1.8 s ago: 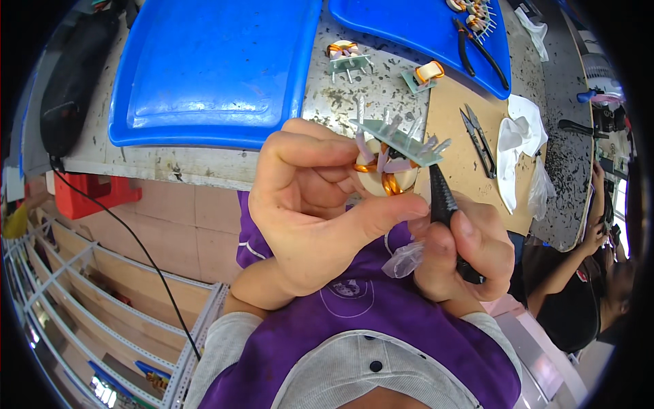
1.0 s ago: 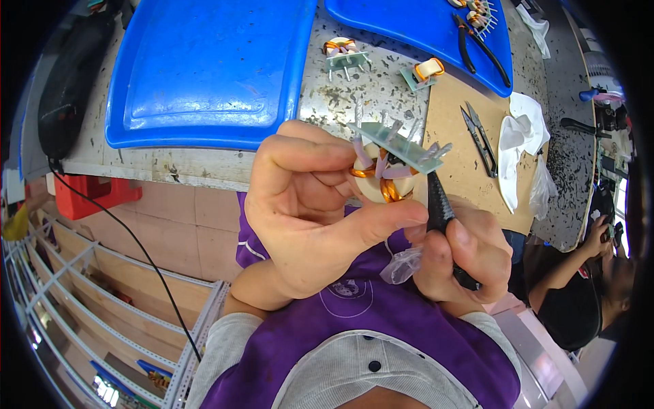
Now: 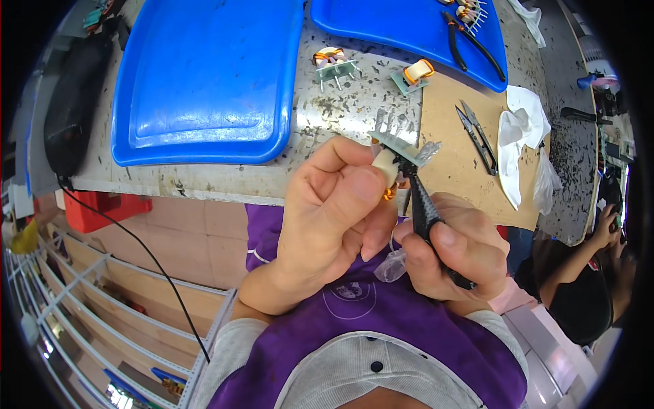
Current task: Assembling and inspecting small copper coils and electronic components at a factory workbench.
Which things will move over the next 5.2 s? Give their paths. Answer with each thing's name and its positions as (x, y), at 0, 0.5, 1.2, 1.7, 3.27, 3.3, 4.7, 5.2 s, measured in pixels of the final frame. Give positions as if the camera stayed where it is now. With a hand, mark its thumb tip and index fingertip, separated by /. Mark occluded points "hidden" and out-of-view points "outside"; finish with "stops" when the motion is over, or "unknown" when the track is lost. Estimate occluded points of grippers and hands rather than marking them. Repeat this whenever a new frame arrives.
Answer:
copper-wound toroidal coil on green board: (396, 162) (408, 152) (407, 138) (413, 147) (426, 151) (424, 151) (435, 144) (430, 150)
black glue piping bag: (426, 218) (438, 209) (433, 187) (442, 197) (460, 203) (459, 203) (474, 195) (491, 223)
left hand: (369, 167)/(371, 154) (381, 151)/(392, 143) (372, 134)/(391, 128) (369, 134)/(401, 142) (363, 142)/(411, 150) (359, 139)/(408, 147) (361, 110)/(443, 157) (371, 119)/(441, 161)
right hand: (383, 244)/(440, 231) (403, 238)/(456, 221) (411, 220)/(451, 194) (415, 233)/(461, 208) (432, 231)/(473, 212) (428, 229)/(473, 211) (435, 221)/(490, 202) (441, 253)/(498, 224)

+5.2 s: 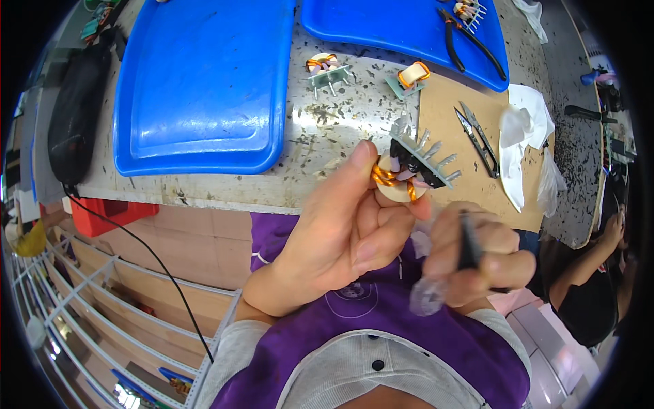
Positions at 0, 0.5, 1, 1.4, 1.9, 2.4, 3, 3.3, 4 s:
copper-wound toroidal coil on green board: (408, 171) (395, 188) (384, 181) (370, 167) (378, 167) (381, 175) (384, 166) (391, 160) (393, 156)
black glue piping bag: (469, 251) (468, 186) (487, 176) (522, 187) (445, 250) (430, 233) (429, 239) (432, 214) (444, 207)
left hand: (348, 139)/(418, 184) (343, 160)/(390, 192) (389, 230)/(347, 169) (370, 206)/(336, 154) (385, 207)/(340, 157) (397, 213)/(344, 170) (398, 207)/(346, 153) (404, 206)/(354, 146) (406, 212)/(354, 142)
right hand: (417, 276)/(473, 254) (435, 190)/(480, 182) (528, 221)/(504, 159) (573, 202)/(583, 159) (405, 278)/(473, 250) (378, 267)/(445, 248) (381, 276)/(443, 243) (386, 253)/(451, 220) (404, 235)/(464, 211)

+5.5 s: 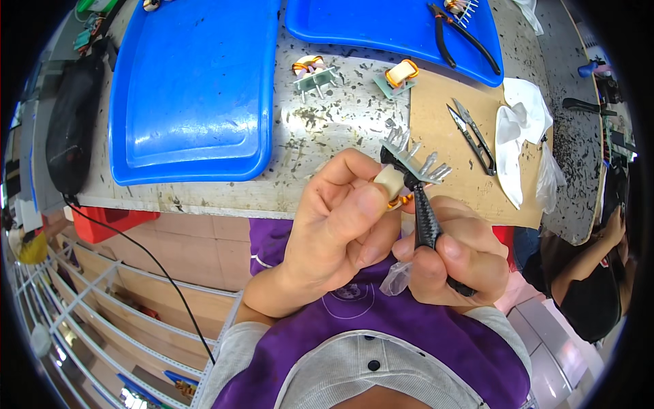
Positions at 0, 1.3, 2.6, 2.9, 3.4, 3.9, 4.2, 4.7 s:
copper-wound toroidal coil on green board: (399, 176) (400, 178) (398, 177) (402, 178) (411, 179) (416, 173) stops
black glue piping bag: (427, 228) (435, 231) (443, 229) (446, 233) (460, 234) (455, 228) (449, 225) (454, 246)
left hand: (368, 182)/(381, 177) (365, 181)/(386, 177) (348, 188)/(384, 187) (345, 188)/(385, 183) (343, 171)/(410, 190) (342, 147)/(430, 191) (349, 147)/(430, 193) (343, 160)/(421, 184)
right hand: (382, 256)/(453, 237) (411, 263)/(459, 245) (404, 255)/(462, 244) (409, 259)/(463, 247) (421, 258)/(480, 251) (418, 254)/(474, 244) (412, 252)/(473, 244) (402, 275)/(473, 256)

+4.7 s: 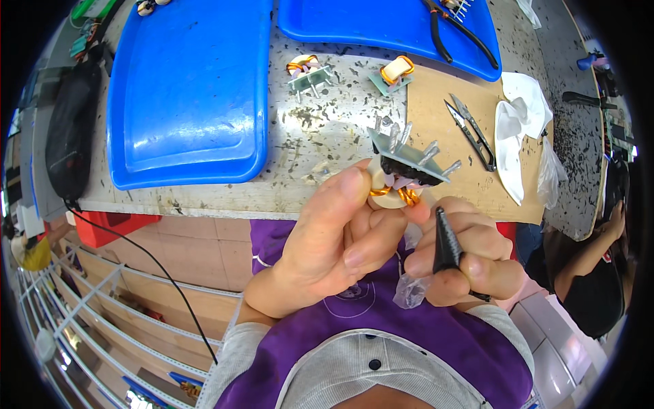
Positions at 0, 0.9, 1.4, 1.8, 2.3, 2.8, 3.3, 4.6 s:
copper-wound toroidal coil on green board: (402, 173) (399, 172) (398, 170) (395, 171) (392, 170) (396, 173) (398, 173) (322, 179)
black glue piping bag: (448, 251) (410, 240) (412, 235) (417, 232) (415, 229) (408, 235) (421, 234) (474, 182)
left hand: (330, 163)/(413, 186) (344, 177)/(399, 191) (346, 182)/(395, 185) (342, 183)/(392, 184) (339, 182)/(393, 182) (351, 187)/(397, 185) (352, 179)/(402, 186) (299, 207)/(308, 165)
right hand: (394, 280)/(466, 262) (377, 278)/(427, 262) (379, 265)/(424, 250) (389, 257)/(431, 248) (391, 254)/(432, 246) (389, 261)/(431, 252) (389, 252)/(437, 250) (519, 173)/(475, 145)

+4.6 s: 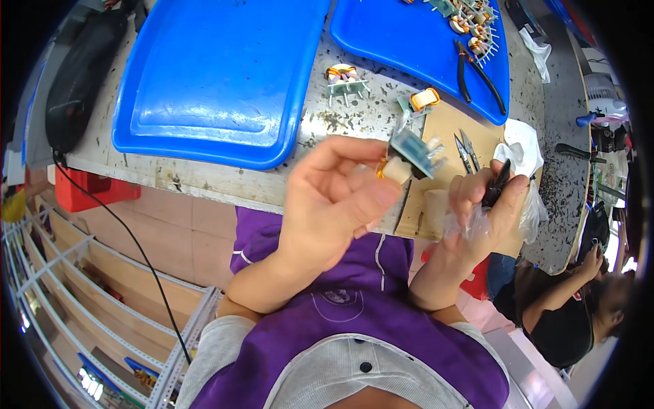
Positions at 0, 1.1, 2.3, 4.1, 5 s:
copper-wound toroidal coil on green board: (406, 160) (420, 163) (421, 160) stops
black glue piping bag: (494, 192) (439, 225) (436, 207) (443, 209) (463, 231)
left hand: (386, 178)/(388, 148) (393, 194)/(403, 163) (391, 185)/(412, 166) (397, 187)/(412, 163) (400, 188)/(410, 155)
right hand: (527, 189)/(498, 164) (404, 241)/(451, 222) (404, 231)/(446, 211) (425, 229)/(458, 214) (412, 266)/(485, 230)

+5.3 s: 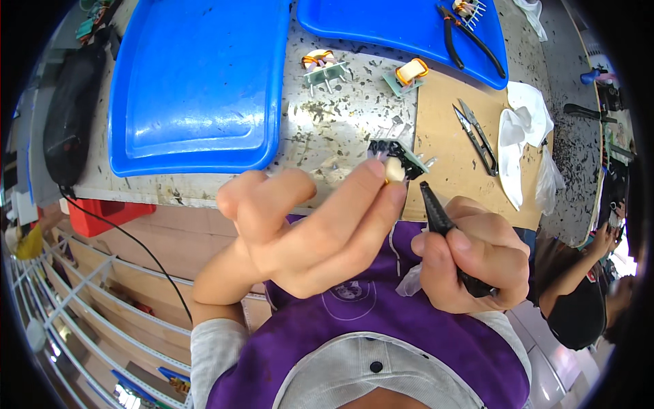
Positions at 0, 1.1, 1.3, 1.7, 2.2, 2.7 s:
copper-wound toroidal coil on green board: (394, 165) (387, 171) (384, 172) (375, 171) (367, 168) (360, 164)
black glue piping bag: (441, 223) (423, 202) (417, 203) (416, 209) (403, 207) (405, 212)
left hand: (361, 195)/(391, 194) (363, 202)/(378, 214) (360, 204)/(378, 215) (351, 201)/(363, 211) (329, 190)/(353, 210) (318, 186)/(357, 201)
right hand: (402, 246)/(456, 237) (395, 223)/(437, 215) (396, 222)/(436, 216) (393, 230)/(431, 224) (386, 227)/(422, 225) (375, 234)/(415, 226)

